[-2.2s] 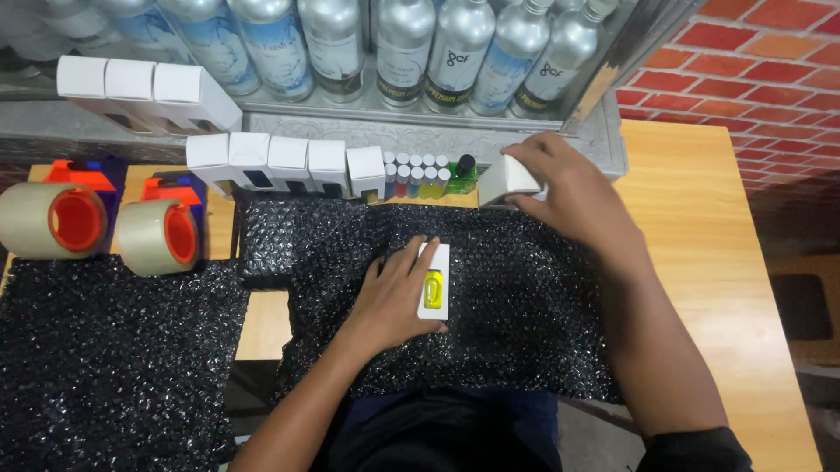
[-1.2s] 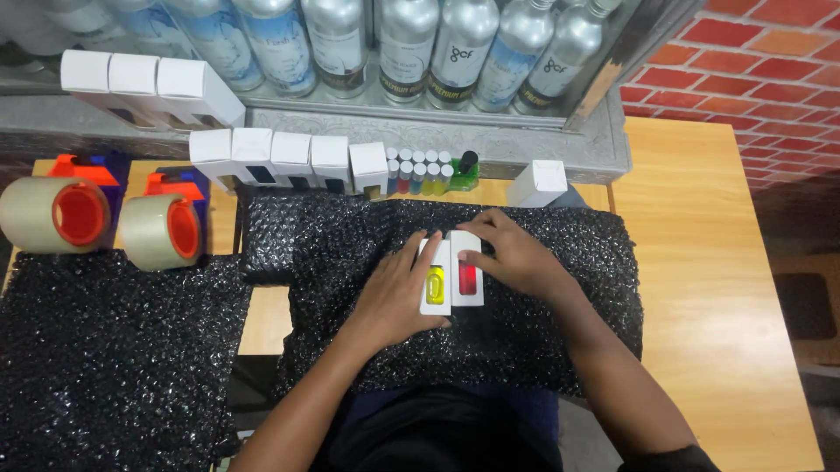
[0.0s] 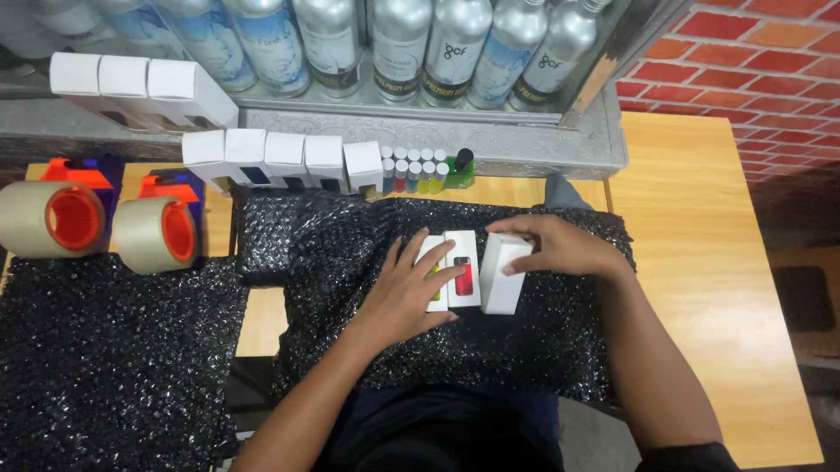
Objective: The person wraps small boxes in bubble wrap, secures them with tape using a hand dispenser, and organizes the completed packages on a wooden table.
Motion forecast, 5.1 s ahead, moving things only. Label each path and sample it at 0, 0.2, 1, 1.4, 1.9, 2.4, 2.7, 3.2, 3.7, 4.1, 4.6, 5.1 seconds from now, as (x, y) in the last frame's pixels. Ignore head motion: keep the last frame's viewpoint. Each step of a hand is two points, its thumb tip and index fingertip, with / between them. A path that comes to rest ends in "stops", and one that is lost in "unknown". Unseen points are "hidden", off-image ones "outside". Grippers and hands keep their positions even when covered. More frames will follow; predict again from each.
plain white box: (504, 273) (495, 265) (508, 254) (508, 254) (508, 254) hidden hidden hidden hidden hidden hidden hidden
black bubble wrap sheet: (457, 299) (457, 299) (462, 299) (473, 297) (510, 299) (520, 297) (521, 296) (522, 296) (471, 297) (459, 293) (457, 298) (457, 300)
left hand: (450, 317)/(461, 274) (449, 318)/(464, 273) (342, 242)/(289, 219) (367, 242)/(338, 247) (498, 223)/(486, 217) (523, 308)/(521, 251) (504, 328)/(520, 252) (509, 311)/(519, 258) (449, 232)/(468, 216) (427, 238)/(432, 227) (424, 243)/(420, 214) (439, 268)/(436, 234)
right hand: (507, 274)/(492, 232) (485, 259)/(482, 225) (488, 264)/(493, 222) (491, 262)/(494, 225) (527, 253)/(516, 228) (515, 288)/(527, 251) (595, 269)/(632, 243) (608, 267)/(610, 278) (475, 251)/(485, 256) (436, 264)/(454, 269) (424, 269)/(432, 273) (455, 265)/(442, 251)

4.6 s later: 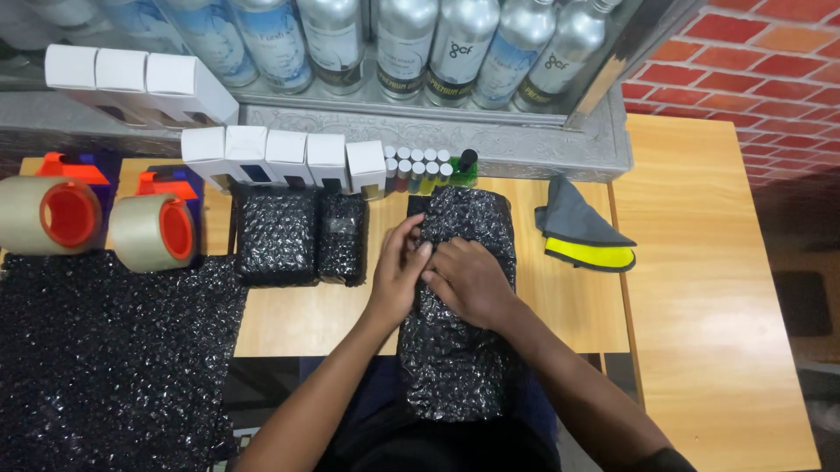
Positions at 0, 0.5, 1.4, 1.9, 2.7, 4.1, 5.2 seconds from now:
black bubble wrap sheet: (458, 304) (460, 307) (464, 298) (465, 295) (459, 292) (455, 285) (507, 360)
orange and blue tape dispenser: (155, 223) (155, 223) (155, 223) (155, 223) (155, 223) (162, 234) (473, 250)
left hand: (426, 248)/(422, 218) (440, 274)/(438, 238) (440, 279)/(418, 241) (442, 282)/(443, 244) (449, 259)/(443, 246) (451, 268)/(446, 250) (489, 313)/(440, 195)
right hand: (425, 274)/(433, 278) (457, 271)/(444, 256) (455, 299)/(478, 236) (458, 289)/(453, 250) (277, 256)/(272, 225) (206, 286)/(182, 260) (551, 300)/(567, 267)

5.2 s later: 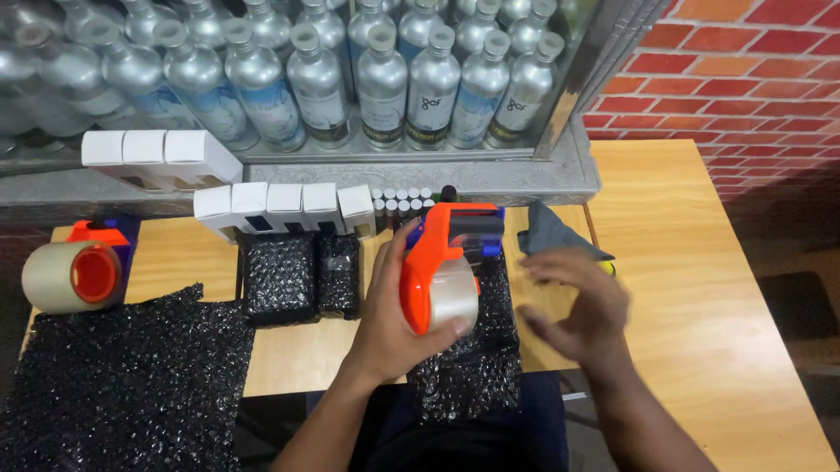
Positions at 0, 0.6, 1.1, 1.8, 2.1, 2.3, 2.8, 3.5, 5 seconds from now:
orange and blue tape dispenser: (446, 269) (457, 282) (473, 289) (460, 264) (480, 290) (475, 285) (475, 281) (474, 286) (443, 261)
left hand: (465, 323)/(414, 225) (474, 339)/(424, 238) (488, 349)/(445, 250) (479, 325)/(457, 292) (499, 338)/(504, 299) (490, 318)/(496, 317) (485, 323)/(478, 327) (478, 329)/(477, 328) (452, 286)/(446, 316)
right hand: (518, 306)/(530, 276) (490, 250)/(488, 248) (497, 229)/(503, 232) (487, 224)/(489, 226) (475, 246)/(478, 247) (485, 248)/(493, 246) (500, 215)/(507, 221) (519, 188)/(520, 193) (535, 311)/(540, 303)

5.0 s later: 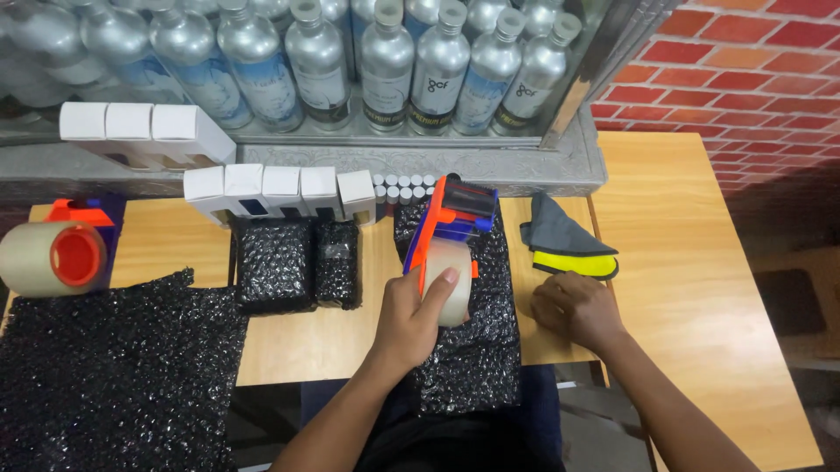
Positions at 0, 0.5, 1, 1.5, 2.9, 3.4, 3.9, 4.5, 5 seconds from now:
orange and blue tape dispenser: (449, 252) (447, 252) (448, 254) (467, 267) (485, 278) (482, 279) (450, 258) stops
left hand: (459, 278)/(451, 308) (453, 278)/(446, 308) (460, 279)/(453, 312) (473, 289)/(478, 315) (486, 325)/(476, 330) (482, 325)/(469, 337) (457, 302)/(450, 309) (448, 291)/(443, 306) (454, 289)/(446, 309)
right hand: (535, 302)/(541, 295) (537, 312)/(542, 297) (544, 316)/(547, 296) (489, 236)/(494, 196) (503, 189)/(520, 203) (515, 200)/(523, 207) (546, 202)/(542, 191) (576, 289)/(577, 285) (572, 311)/(575, 302)

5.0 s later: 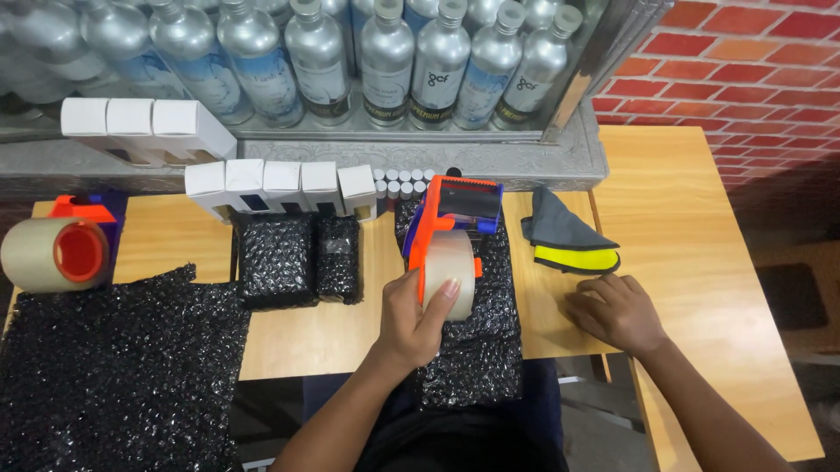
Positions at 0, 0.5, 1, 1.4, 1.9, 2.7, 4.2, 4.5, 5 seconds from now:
orange and blue tape dispenser: (450, 248) (450, 248) (465, 258) (445, 260) (461, 270) (460, 277) (449, 275) (413, 250) (298, 246)
piece of clear tape: hidden hidden hidden hidden hidden hidden hidden (497, 200) (377, 277)
left hand: (452, 284)/(445, 304) (453, 284)/(448, 303) (473, 297)/(453, 313) (461, 307)/(451, 314) (470, 312)/(469, 315) (470, 333)/(456, 331) (460, 319)/(440, 326) (426, 299)/(423, 297) (301, 253)/(320, 272)
right hand: (572, 306)/(575, 297) (565, 332)/(572, 297) (525, 259)/(547, 215) (467, 229)/(470, 222) (491, 210)/(491, 210) (500, 215)/(510, 217) (490, 213)/(488, 220) (497, 178)/(490, 183) (369, 258)/(347, 253)

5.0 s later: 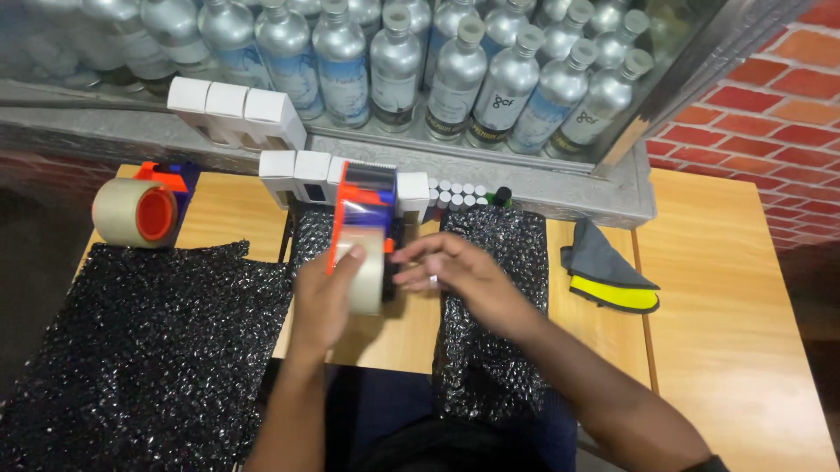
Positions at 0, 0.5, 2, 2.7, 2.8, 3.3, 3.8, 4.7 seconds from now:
orange and blue tape dispenser: (364, 240) (223, 244) (229, 248) stops
piece of clear tape: (432, 281) (397, 295) hidden (415, 312) (408, 306) (425, 327) (438, 322) (465, 313)
left hand: (362, 247)/(374, 269) (189, 228)/(203, 244) (474, 321)/(460, 317) (453, 275)/(450, 306) (447, 284)/(446, 304) (478, 286)/(452, 250) (472, 255)/(432, 228) (507, 268)/(500, 230)
right hand: (430, 261)/(404, 254) (396, 275)/(376, 274) (434, 339)/(447, 329) (435, 389)/(418, 313) (440, 391)/(425, 310) (543, 269)/(563, 247) (521, 266)/(553, 235) (489, 321)/(496, 318)

